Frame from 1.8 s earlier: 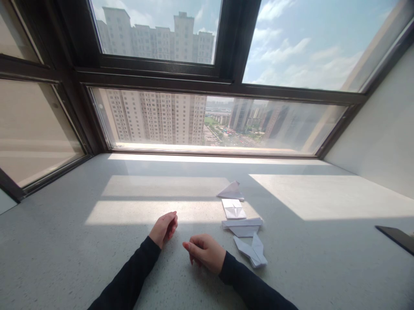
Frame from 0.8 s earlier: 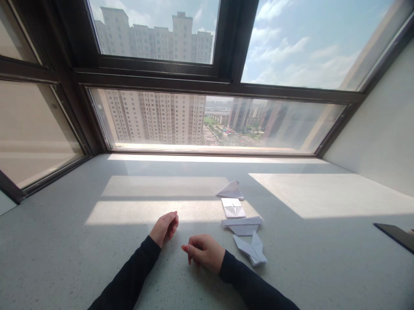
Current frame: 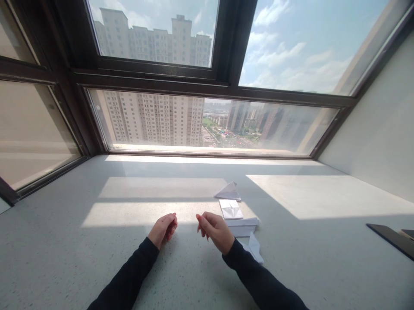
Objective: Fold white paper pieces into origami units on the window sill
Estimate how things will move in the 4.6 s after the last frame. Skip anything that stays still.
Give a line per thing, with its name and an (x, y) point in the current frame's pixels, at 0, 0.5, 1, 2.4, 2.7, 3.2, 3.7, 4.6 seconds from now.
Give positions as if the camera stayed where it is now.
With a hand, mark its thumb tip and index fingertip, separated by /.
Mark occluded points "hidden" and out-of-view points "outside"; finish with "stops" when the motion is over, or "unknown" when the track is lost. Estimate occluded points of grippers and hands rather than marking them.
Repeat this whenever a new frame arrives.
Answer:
pile of white origami pieces: (237, 222) (237, 222) (239, 226) (197, 229) (198, 227) (194, 229) (198, 224) (196, 230)
left hand: (178, 213)/(176, 226) (178, 213)/(177, 227) (256, 275)/(262, 258) (177, 218)/(177, 202) (187, 226)/(187, 206) (181, 220)/(182, 206) (183, 224)/(188, 220) (191, 235)/(195, 220)
right hand: (198, 216)/(199, 231) (232, 183)/(229, 182) (232, 203)/(230, 193) (197, 248)/(194, 215) (216, 202)/(219, 193) (196, 238)/(195, 209) (210, 212)/(211, 216) (207, 217)/(204, 216)

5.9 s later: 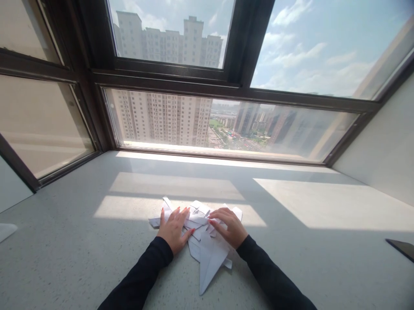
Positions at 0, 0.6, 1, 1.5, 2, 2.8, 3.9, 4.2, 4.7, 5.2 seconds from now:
pile of white origami pieces: (199, 231) (203, 232) (201, 230) (207, 232) (212, 231) (200, 229) (205, 232) (207, 233) (201, 227) (191, 226)
white folded paper plane: (212, 257) (219, 240) (221, 241) (224, 243) (224, 243) (210, 244) (211, 237) (216, 232) (215, 226) hidden
left hand: (193, 230)/(192, 211) (181, 215)/(180, 205) (184, 222)/(183, 208) (184, 219)/(184, 205) (195, 230)/(195, 211) (175, 219)/(182, 206) (190, 222)/(189, 206) (209, 240)/(207, 214) (236, 254)/(232, 227) (220, 246)/(218, 223)
right hand: (209, 224)/(208, 222) (223, 214)/(217, 210) (200, 242)/(201, 217) (222, 214)/(223, 200) (235, 214)/(235, 206) (206, 233)/(205, 223) (211, 236)/(212, 208) (227, 212)/(226, 199) (232, 209)/(231, 200) (229, 210)/(226, 199)

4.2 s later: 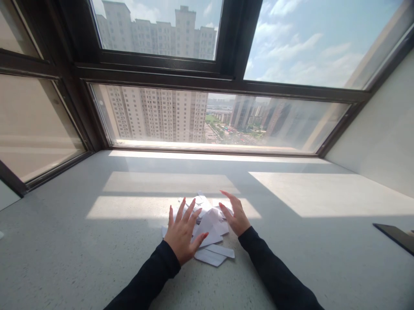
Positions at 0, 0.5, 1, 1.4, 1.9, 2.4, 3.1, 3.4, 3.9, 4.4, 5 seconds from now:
pile of white origami pieces: (202, 227) (196, 223) (187, 221) (176, 219) (140, 219) (140, 218) (139, 216) stops
white folded paper plane: (212, 226) (210, 221) hidden hidden hidden hidden hidden hidden (142, 220) stops
left hand: (205, 234)/(202, 209) (231, 246)/(227, 220) (216, 239)/(214, 218) (203, 232)/(203, 213) (167, 227)/(169, 210) unknown
right hand: (222, 206)/(221, 193) (227, 203)/(227, 194) (224, 204)/(222, 194) (224, 205)/(219, 197) (219, 208)/(211, 211) (215, 212)/(209, 216) (215, 213)/(209, 217) (215, 213)/(209, 217) (208, 219)/(214, 233) (206, 224)/(215, 235) (206, 223)/(215, 235)

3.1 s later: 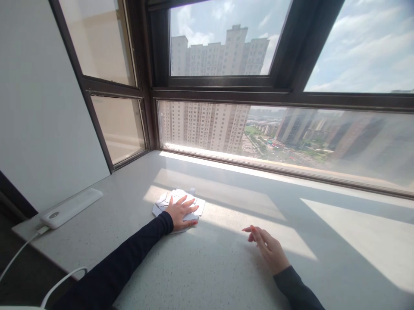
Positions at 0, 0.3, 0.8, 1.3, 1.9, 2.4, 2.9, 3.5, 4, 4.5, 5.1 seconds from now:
pile of white origami pieces: (179, 209) (177, 210) (177, 210) (177, 210) (177, 210) (177, 210) (177, 210) (177, 210) (177, 210) (178, 210) (199, 219)
white folded paper plane: hidden hidden (181, 214) (181, 214) (181, 214) (181, 214) (181, 214) (181, 214) (181, 214) (184, 213) (203, 226)
left hand: (197, 224)/(200, 208) (202, 220)/(204, 197) (229, 237)/(222, 241) (228, 239)/(221, 244) (228, 240)/(221, 244) (228, 240)/(221, 244) (228, 240)/(222, 244) (228, 240)/(222, 244) (229, 240)/(221, 244) (185, 198)/(181, 190) (209, 213)/(203, 203)
right hand: (253, 231)/(244, 233) (253, 231)/(244, 233) (244, 234)/(249, 252) (241, 239)/(249, 255) stops

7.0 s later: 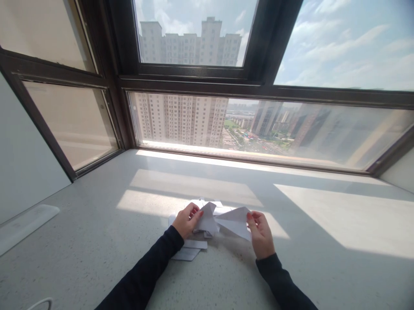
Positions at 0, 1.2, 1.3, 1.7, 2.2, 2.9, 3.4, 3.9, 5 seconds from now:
white folded paper plane: (235, 221) (231, 217) (228, 219) (224, 222) (224, 223) (226, 222) (248, 213) (246, 214) (235, 218)
white folded paper plane: (207, 220) (210, 212) (214, 215) (219, 217) (222, 220) (226, 220) (248, 212) (246, 213) (235, 217)
left hand: (203, 213)/(199, 216) (220, 227)/(218, 217) (221, 227)/(221, 221) (210, 215)/(225, 227) (228, 240)/(227, 227) (226, 239)/(217, 209) (209, 236)/(207, 208) (204, 224)/(204, 208) (202, 222)/(203, 209)
right hand: (249, 215)/(248, 217) (231, 220)/(234, 213) (227, 223)/(231, 215) (227, 225)/(232, 215) (224, 228)/(228, 216) (226, 226)/(224, 227) (246, 215)/(249, 224) (246, 215)/(247, 212) (235, 219)/(232, 217)

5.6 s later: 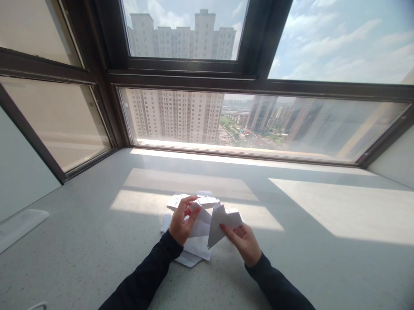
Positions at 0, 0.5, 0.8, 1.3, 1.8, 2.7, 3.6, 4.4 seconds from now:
white folded paper plane: (223, 224) (234, 213) (220, 224) (226, 220) (223, 222) (224, 222) (229, 217) (221, 222)
white folded paper plane: (223, 222) (234, 212) (220, 222) (226, 218) (223, 220) (224, 220) (229, 215) (221, 221)
white folded paper plane: (200, 225) (217, 199) (209, 205) (211, 210) (216, 215) (220, 216) (227, 212) (220, 219)
left hand: (199, 212)/(198, 200) (207, 217)/(209, 209) (203, 212)/(210, 210) (209, 218)/(213, 212) (213, 229)/(219, 221) (219, 235)/(226, 229) (223, 238)/(229, 234) (215, 229)/(216, 228)
right hand: (223, 228)/(220, 218) (235, 216)/(233, 210) (221, 226)/(217, 220) (226, 223)/(225, 221) (224, 226)/(225, 232) (226, 221)/(224, 221) (230, 219)/(229, 219) (220, 228)/(219, 227)

